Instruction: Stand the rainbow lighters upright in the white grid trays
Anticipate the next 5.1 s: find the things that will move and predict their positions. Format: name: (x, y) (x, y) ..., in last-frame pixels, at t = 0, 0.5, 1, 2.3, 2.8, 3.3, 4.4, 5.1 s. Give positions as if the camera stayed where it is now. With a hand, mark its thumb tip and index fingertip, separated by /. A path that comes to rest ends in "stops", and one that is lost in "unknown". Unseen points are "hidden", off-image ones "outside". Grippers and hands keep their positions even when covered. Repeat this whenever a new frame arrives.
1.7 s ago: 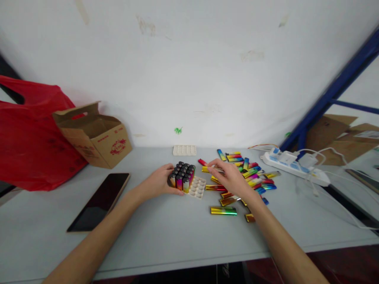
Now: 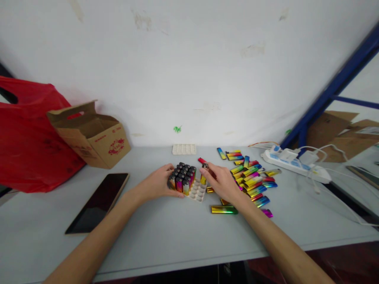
red-yellow rainbow lighter: (204, 163) (204, 163) (205, 163) (216, 161) (214, 172) (213, 168) (210, 174) (199, 176)
right hand: (200, 169)/(205, 176) (196, 180)/(201, 181) (208, 169)/(203, 168) (210, 157)/(209, 166) (209, 162)/(215, 179) (214, 156)/(210, 162) (207, 161)/(200, 158) (198, 178)/(196, 174)

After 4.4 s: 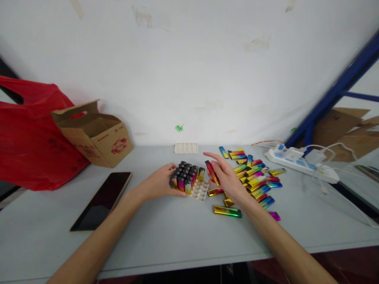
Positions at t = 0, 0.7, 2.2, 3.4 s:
red-yellow rainbow lighter: (212, 173) (201, 175) stops
blue-yellow rainbow lighter: (224, 152) (224, 152) (224, 152) (219, 168)
right hand: (209, 160)/(202, 157) (199, 177)/(197, 173) (225, 157)/(222, 151) (209, 161)/(218, 174)

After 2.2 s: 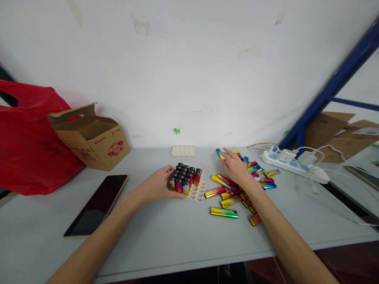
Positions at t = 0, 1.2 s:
blue-yellow rainbow lighter: (220, 154) (215, 169)
right hand: (222, 159)/(219, 153) (206, 163)/(215, 176)

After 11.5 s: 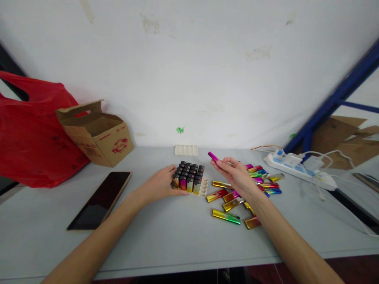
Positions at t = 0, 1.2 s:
magenta rainbow lighter: (215, 159) (220, 173)
right hand: (218, 162)/(223, 163) (214, 162)/(220, 178)

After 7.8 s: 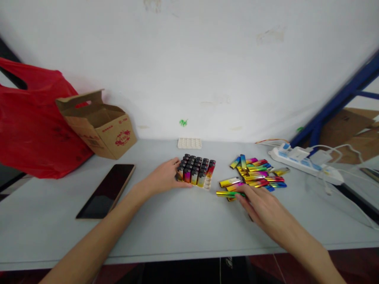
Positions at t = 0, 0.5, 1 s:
green-gold rainbow lighter: (230, 193) (236, 150) (228, 160)
right hand: (238, 195)/(235, 194) (240, 137)/(239, 140) (228, 147)/(226, 166)

